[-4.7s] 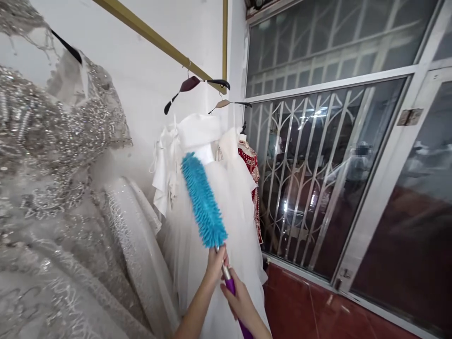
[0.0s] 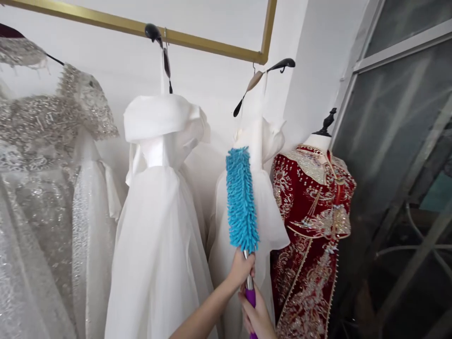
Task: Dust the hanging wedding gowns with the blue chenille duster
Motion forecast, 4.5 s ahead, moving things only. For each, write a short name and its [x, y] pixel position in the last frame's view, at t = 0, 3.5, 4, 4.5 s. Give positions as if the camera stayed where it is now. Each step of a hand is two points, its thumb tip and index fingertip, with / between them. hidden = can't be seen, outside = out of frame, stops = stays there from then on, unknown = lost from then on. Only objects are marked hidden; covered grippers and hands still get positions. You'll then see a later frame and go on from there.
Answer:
blue chenille duster with purple handle: [245, 226] outside outside outside
left hand: [256, 256]/[252, 255] [6, 277]/[6, 288] [5, 263]/[4, 270] outside

